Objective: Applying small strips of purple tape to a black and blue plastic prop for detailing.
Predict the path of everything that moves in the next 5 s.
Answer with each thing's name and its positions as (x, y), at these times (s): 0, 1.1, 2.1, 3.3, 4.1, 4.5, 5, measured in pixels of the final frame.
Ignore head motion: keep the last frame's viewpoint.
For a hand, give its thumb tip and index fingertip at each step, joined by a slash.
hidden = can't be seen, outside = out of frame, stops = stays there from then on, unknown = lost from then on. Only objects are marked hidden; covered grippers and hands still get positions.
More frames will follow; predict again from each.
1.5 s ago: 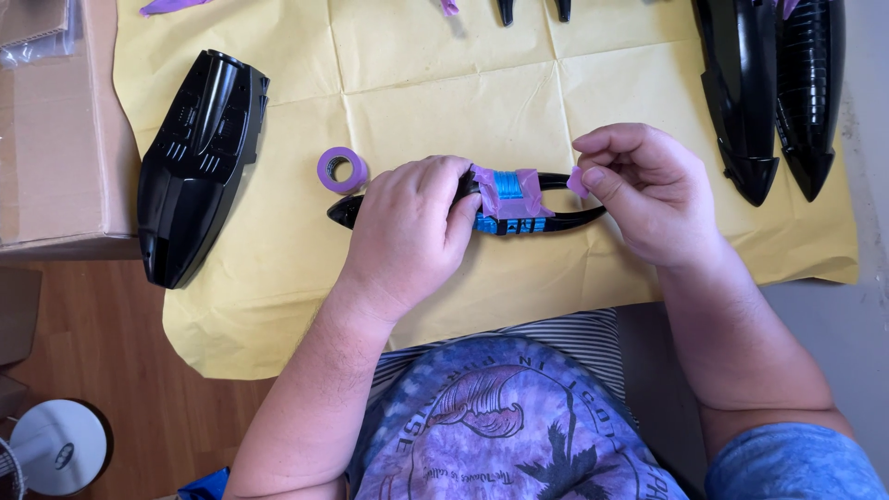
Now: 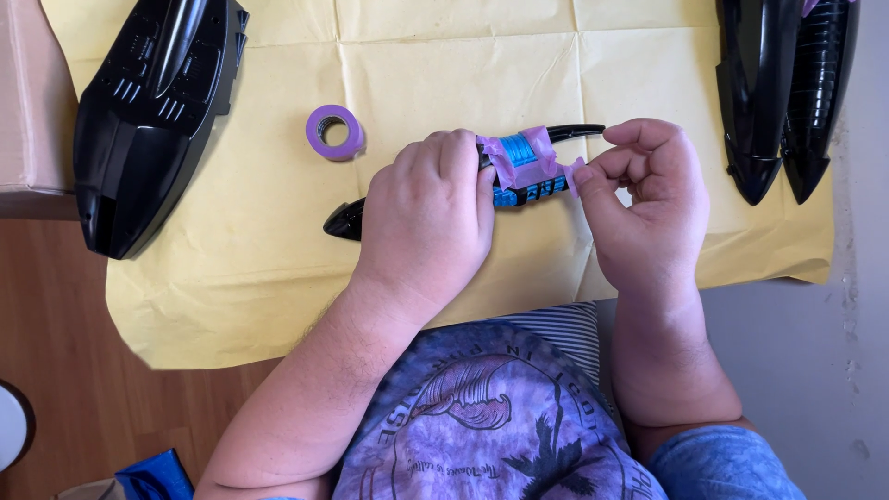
black and blue claw-shaped plastic prop: (472, 183) (474, 184) (475, 167) (473, 161) (480, 171) (487, 156) (487, 156)
roll of purple tape: (335, 132) (335, 132) (335, 132) (335, 132) (335, 132) (338, 135) (446, 239)
small strip of purple tape: (572, 174) (575, 169) (579, 162) (575, 155) (564, 163) (575, 147) (575, 147)
left hand: (487, 173)/(465, 153) (487, 173)/(466, 154) (482, 154)/(456, 147) (476, 144)/(454, 146) (489, 164)/(470, 130) (347, 161)/(361, 138) (460, 271)/(445, 256)
right hand: (588, 169)/(611, 137) (582, 171)/(604, 141) (578, 167)/(585, 160) (587, 154)/(581, 132) (563, 160)/(570, 146) (632, 158)/(642, 146) (477, 247)/(486, 218)

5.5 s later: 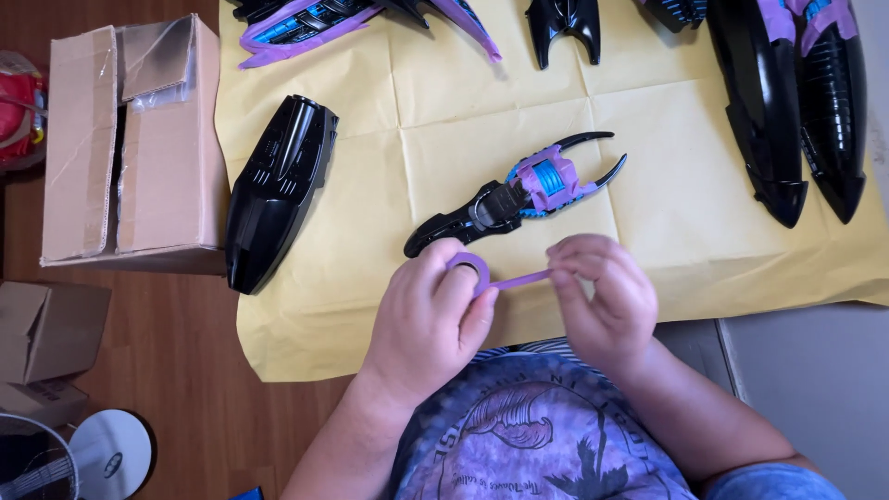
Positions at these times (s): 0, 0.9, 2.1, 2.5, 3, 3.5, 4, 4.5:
roll of purple tape: (467, 275) (372, 221) (368, 204) stops
small strip of purple tape: (525, 279) (541, 341) (644, 183) (629, 195) (601, 181) stops
left hand: (496, 286)/(471, 289) (390, 228)/(377, 239) (493, 204)/(511, 181) (493, 202)/(511, 182) (489, 203)/(508, 182) (491, 203)/(508, 181) stops
right hand: (556, 268)/(561, 268) (561, 349)/(547, 341) (643, 188)/(666, 152) (625, 188)/(638, 184) (593, 181)/(608, 171) (589, 179)/(604, 173) (581, 187)/(601, 170) (589, 190)/(621, 135)

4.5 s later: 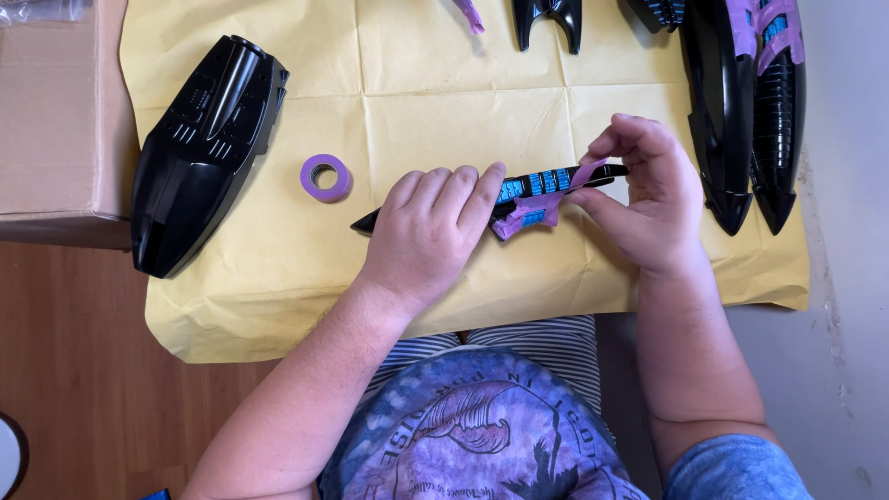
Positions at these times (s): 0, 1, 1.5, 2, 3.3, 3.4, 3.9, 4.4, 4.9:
black and blue claw-shaped plastic prop: (488, 199) (484, 210) (495, 211) (504, 209) (532, 218) (533, 220) (479, 191) (489, 176) (472, 147)
small strip of purple tape: (585, 174) (577, 180) (583, 196) (588, 186) hidden hidden hidden hidden hidden
left hand: (483, 189)/(496, 168) (484, 195)/(502, 181) (491, 199)/(510, 181) (481, 202)/(507, 166) (515, 254)/(510, 186) (518, 257)/(510, 190) (504, 216)/(460, 173) (509, 263)/(481, 194) (344, 210)/(333, 180)
right hand: (572, 182)/(613, 126) (586, 166)/(582, 165) (583, 166)/(576, 189) (588, 178)/(595, 159) (643, 163)/(624, 118) (642, 159)/(608, 122) (524, 262)/(546, 191) (524, 230)/(525, 180) (533, 164)/(534, 134)

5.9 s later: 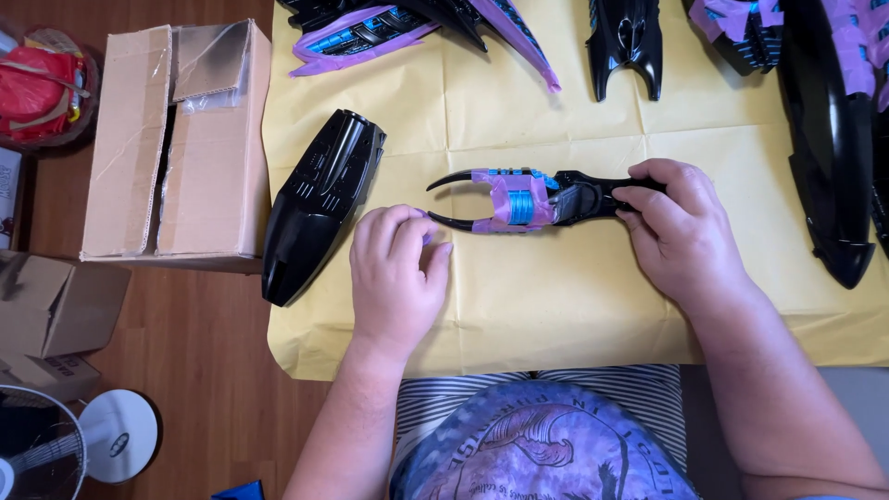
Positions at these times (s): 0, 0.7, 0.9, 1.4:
roll of purple tape: (417, 231) (412, 227) (412, 228) (467, 267)
left hand: (440, 242)/(432, 237) (423, 245)/(424, 247) (426, 244)/(424, 248) (467, 285)/(450, 280)
right hand: (626, 204)/(621, 188) (623, 207)/(617, 188) (621, 206)/(611, 188) (629, 228)/(626, 214)

